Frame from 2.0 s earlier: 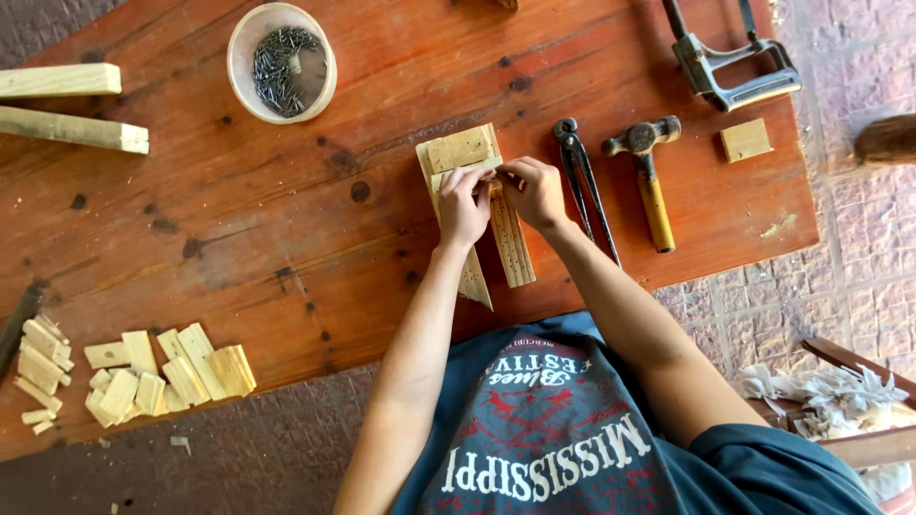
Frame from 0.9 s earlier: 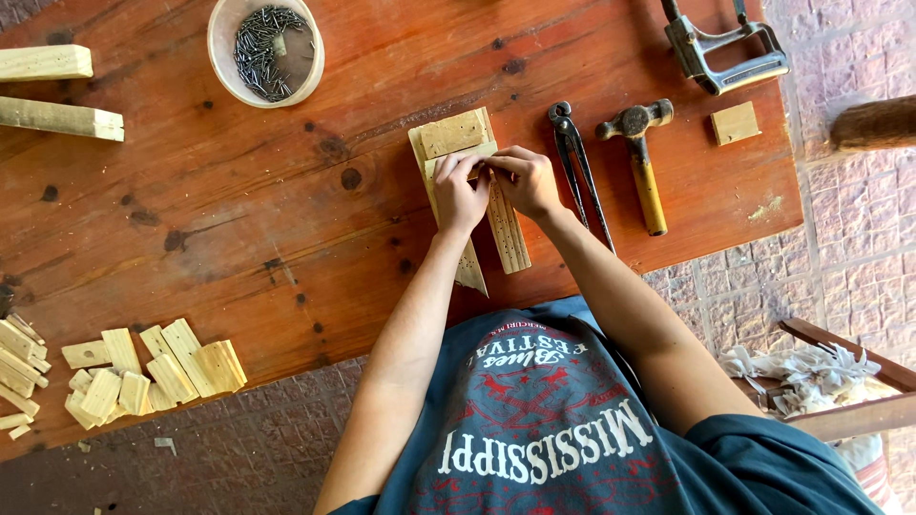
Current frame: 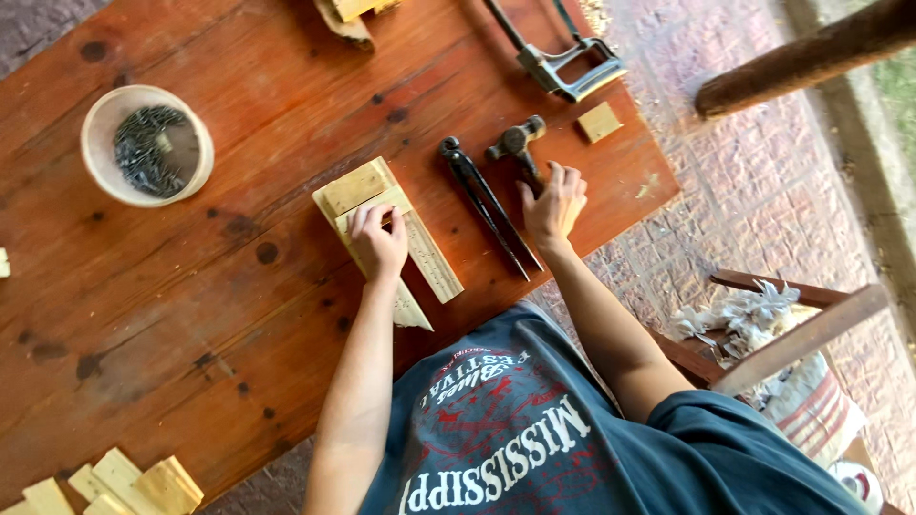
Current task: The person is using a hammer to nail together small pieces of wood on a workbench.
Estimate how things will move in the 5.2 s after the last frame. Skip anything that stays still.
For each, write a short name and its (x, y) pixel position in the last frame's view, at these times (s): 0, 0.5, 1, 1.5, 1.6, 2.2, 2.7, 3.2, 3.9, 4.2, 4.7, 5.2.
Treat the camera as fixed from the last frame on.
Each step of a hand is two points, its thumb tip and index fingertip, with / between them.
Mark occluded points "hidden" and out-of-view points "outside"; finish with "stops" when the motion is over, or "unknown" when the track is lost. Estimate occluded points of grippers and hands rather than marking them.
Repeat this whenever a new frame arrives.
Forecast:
ball-peen hammer with yellow handle: (528, 163) (498, 177) (423, 217) (420, 214) (420, 210) (429, 208) (428, 215) (428, 207) (430, 212) (427, 211) (426, 219) (423, 212)
right hand: (520, 186)/(550, 164) (497, 185)/(507, 211) (424, 226)/(446, 229) (423, 224)/(444, 228) (424, 223)/(445, 228) (427, 248)/(436, 226) (445, 242)/(446, 229) stops

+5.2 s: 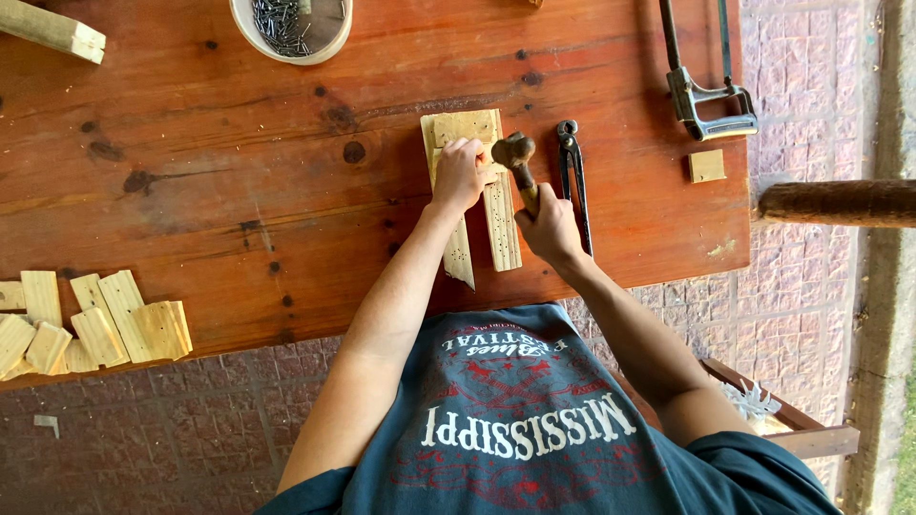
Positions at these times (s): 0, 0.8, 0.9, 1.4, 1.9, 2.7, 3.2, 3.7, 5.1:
ball-peen hammer with yellow handle: (522, 177) (522, 172) (523, 178) (539, 188) (547, 191) (580, 197) (616, 190) (622, 181) hidden
left hand: (494, 177)/(481, 166) (492, 178)/(478, 158) (491, 177)/(476, 157) (493, 163)/(487, 165) (491, 166)/(488, 167) (534, 213)/(533, 209) (568, 236)/(569, 219) (566, 238)/(566, 217) (287, 81)/(259, 60)
right hand: (528, 214)/(532, 204) (527, 209)/(531, 197) (527, 211)/(533, 201) (532, 224)/(536, 219) (541, 227)/(543, 220) (580, 223)/(582, 227) (613, 211)/(623, 205) (620, 201)/(640, 188) (354, 48)/(348, 34)

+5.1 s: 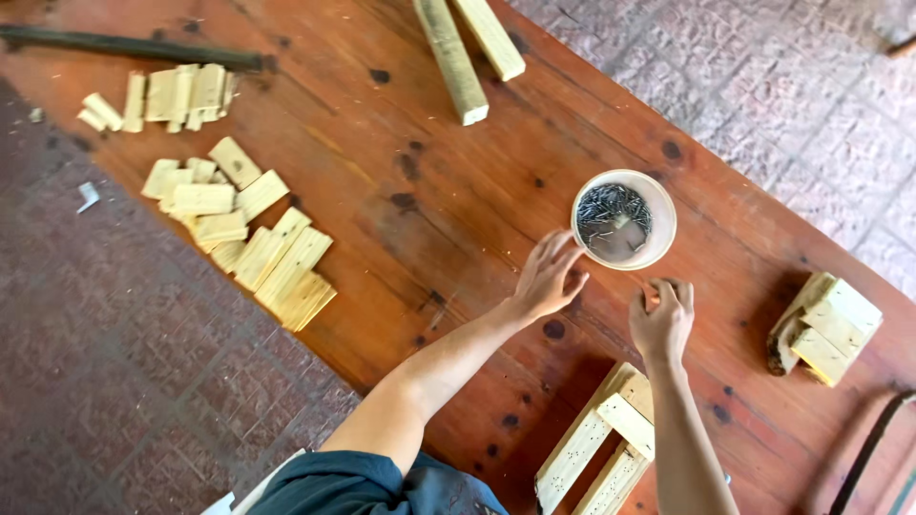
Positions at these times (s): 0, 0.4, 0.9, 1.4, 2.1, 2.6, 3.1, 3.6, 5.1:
pale wooden cross slat: (630, 423) (630, 423) (630, 423) (630, 423) (630, 423) (629, 423) (615, 407) (620, 411) (635, 425)
small steel nail: hidden hidden hidden (615, 224) (670, 386) (634, 444) (620, 417) (620, 414) (628, 420)
left hand: (585, 274)/(585, 251) (595, 257)/(595, 232) (594, 258)/(595, 234) (594, 262)/(595, 239) (584, 289)/(582, 265) (632, 450)/(623, 414) (615, 440)/(618, 418) (611, 436)/(623, 421) (626, 423)/(625, 422)
right hand: (640, 292)/(647, 283) (644, 245)/(653, 237) (609, 225)/(608, 209) (610, 225)/(610, 222) (668, 389)/(679, 390) (635, 449)/(635, 442) (621, 412)/(626, 408) (621, 413)/(625, 411) (665, 505)/(667, 500)

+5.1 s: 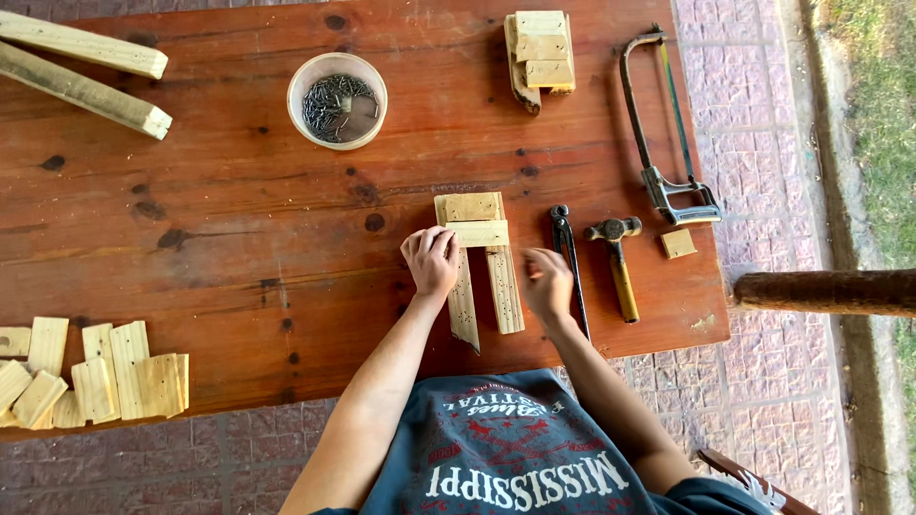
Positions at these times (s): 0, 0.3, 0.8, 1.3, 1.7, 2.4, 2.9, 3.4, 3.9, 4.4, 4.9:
ball-peen hammer with yellow handle: (620, 263) (620, 263) (620, 260) (621, 254) (527, 247) (479, 245) (482, 240) (478, 248) (476, 245) (480, 245) (485, 239)
right hand: (521, 260)/(518, 255) (572, 273)/(600, 261) (599, 259)/(623, 255) (611, 256)/(622, 263) (516, 264)/(521, 271) (474, 262)/(489, 269) stops

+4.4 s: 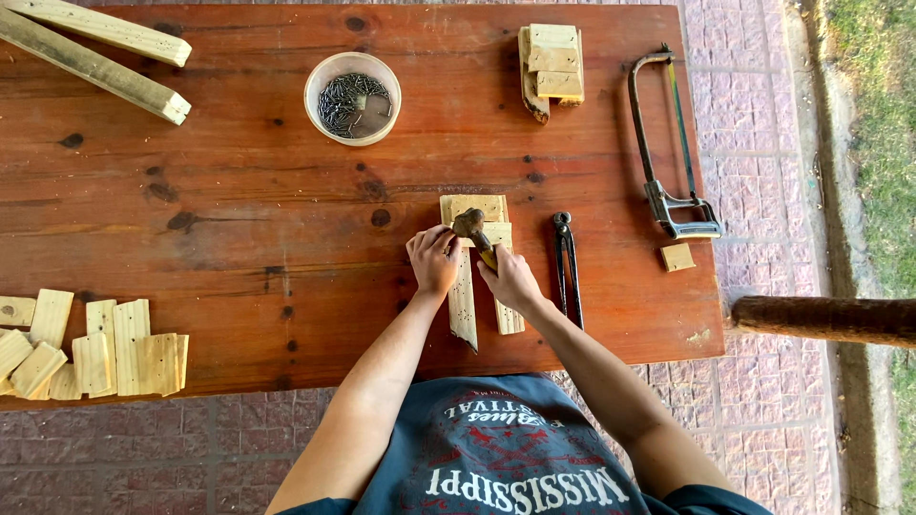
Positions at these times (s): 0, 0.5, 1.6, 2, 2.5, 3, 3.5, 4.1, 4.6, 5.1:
ball-peen hammer with yellow handle: (482, 245) (486, 240) (482, 241) (477, 251) (478, 245) (479, 248) (509, 279) (580, 278) (636, 263) (637, 260)
left hand: (456, 233)/(456, 234) (454, 234)/(454, 234) (468, 247)/(449, 231) (468, 251)/(448, 232) (468, 250)/(439, 223) (468, 249)/(442, 224) (466, 243)/(453, 230) (483, 237)/(480, 227) (616, 299)/(611, 273) (610, 293)/(606, 270)
right hand: (476, 265)/(490, 265) (480, 262)/(495, 265) (484, 264)/(495, 265) (481, 271)/(491, 270) (481, 270)/(490, 263) (480, 269)/(491, 270) (504, 303)/(511, 299) (572, 296)/(579, 292) (630, 278)/(647, 265) (626, 277)/(646, 262)

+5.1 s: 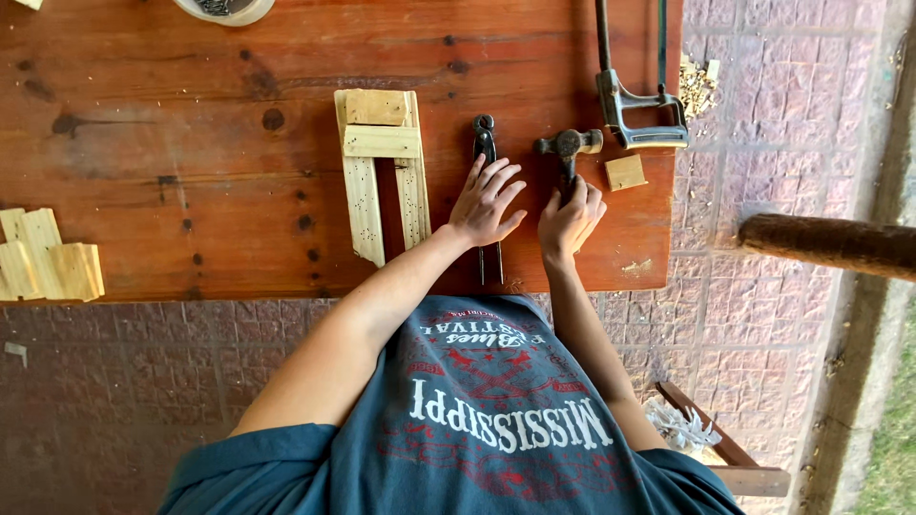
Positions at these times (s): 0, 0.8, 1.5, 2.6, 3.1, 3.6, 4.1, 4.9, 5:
small rectangular wooden slat: (17, 269) (17, 269) (17, 269) (17, 269) (17, 269) (12, 264) (1, 254) (292, 207) (325, 204)
left hand: (527, 211)/(525, 184) (370, 223)/(340, 200) (322, 237)/(303, 222) (44, 316)/(42, 313) outside outside outside (259, 235)/(233, 201) (292, 227)/(270, 196)
right hand: (555, 192)/(577, 175) (401, 215)/(422, 187) (374, 218)/(374, 199) (76, 255)/(76, 242) (34, 235)/(36, 221) (21, 238)/(13, 230) (24, 244)/(16, 228) (326, 227)/(335, 208) (357, 224)/(367, 207)

